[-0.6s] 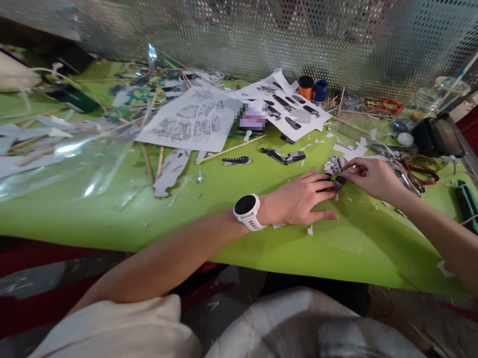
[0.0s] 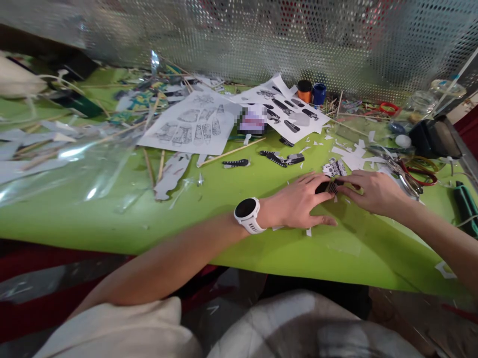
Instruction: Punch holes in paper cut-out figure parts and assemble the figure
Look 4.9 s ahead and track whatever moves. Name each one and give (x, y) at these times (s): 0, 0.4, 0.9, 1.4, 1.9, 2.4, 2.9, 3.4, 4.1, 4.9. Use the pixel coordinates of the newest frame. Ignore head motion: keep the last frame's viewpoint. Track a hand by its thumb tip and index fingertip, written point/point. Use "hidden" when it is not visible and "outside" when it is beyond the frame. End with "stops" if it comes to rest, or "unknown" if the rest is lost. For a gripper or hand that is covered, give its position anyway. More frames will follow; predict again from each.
wide black patterned paper sleeve cut-out: (295, 159) (295, 159) (299, 158) (341, 183) (348, 196) (347, 193) (346, 194) (348, 193) (347, 193) (343, 196)
left hand: (334, 226)/(333, 196) (336, 228)/(334, 194) (296, 162)/(297, 163) (329, 190)/(337, 190) (341, 204)/(344, 201) (329, 201)/(334, 203) (330, 202)/(334, 203) (342, 223)/(344, 203) (345, 233)/(343, 203) (277, 158)/(281, 156)
right hand: (338, 187)/(334, 180) (336, 184)/(332, 176) (353, 175)/(348, 166) (345, 190)/(335, 179) (346, 192)/(338, 185) (346, 188)/(348, 187) (347, 186)/(349, 188) (347, 187)/(347, 188) (350, 183)/(347, 185) (349, 193)/(337, 186)

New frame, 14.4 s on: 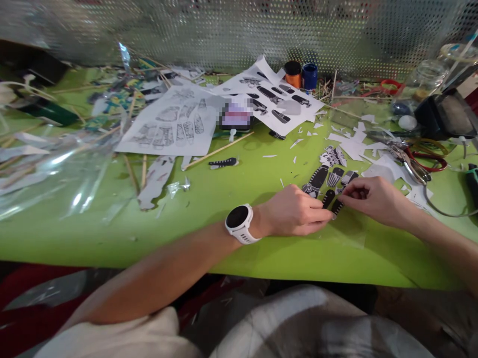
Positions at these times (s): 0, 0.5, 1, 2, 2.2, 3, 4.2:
left hand: (327, 218)/(326, 219) (325, 217)/(322, 220) (325, 218)/(323, 221) (335, 240)/(333, 218) (335, 242)/(336, 213) unknown
right hand: (338, 198)/(345, 204) (338, 196)/(346, 203) (338, 197)/(346, 197) (357, 173)/(360, 173) (361, 162)/(369, 163) (349, 179)/(345, 180) (345, 197)/(343, 194)

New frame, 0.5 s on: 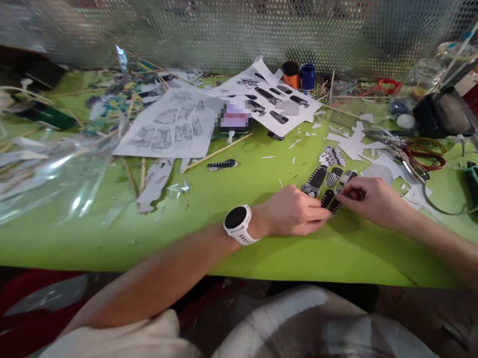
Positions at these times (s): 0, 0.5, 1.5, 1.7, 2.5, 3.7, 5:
long black toothed paper limb cut-out: hidden hidden hidden hidden hidden (345, 188) (347, 213)
left hand: (325, 217)/(322, 220) (324, 218)/(323, 221) (335, 240)/(332, 218) (334, 241)/(335, 213) unknown
right hand: (337, 196)/(346, 202) (337, 197)/(345, 197) (355, 172)/(359, 172) (360, 161)/(368, 162) (348, 179)/(344, 179) (344, 196)/(342, 193) (349, 209)/(362, 215)

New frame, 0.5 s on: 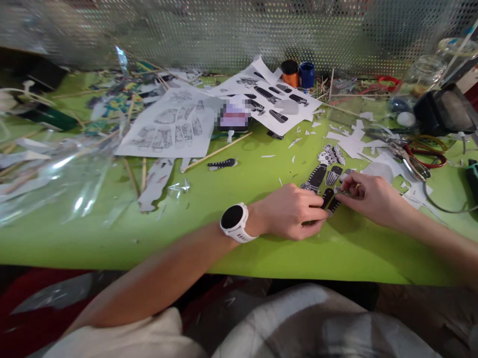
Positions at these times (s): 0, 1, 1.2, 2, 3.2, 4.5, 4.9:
long black toothed paper limb cut-out: hidden hidden hidden hidden (345, 187) (347, 211) (344, 211)
left hand: (324, 217)/(323, 220) (335, 238)/(332, 216) (334, 240)/(335, 212) unknown
right hand: (337, 196)/(345, 195) (355, 170)/(359, 171) (360, 160)/(367, 160) (348, 177)/(344, 178) (344, 195)/(342, 192) (349, 207)/(362, 213) (346, 204)/(358, 208)

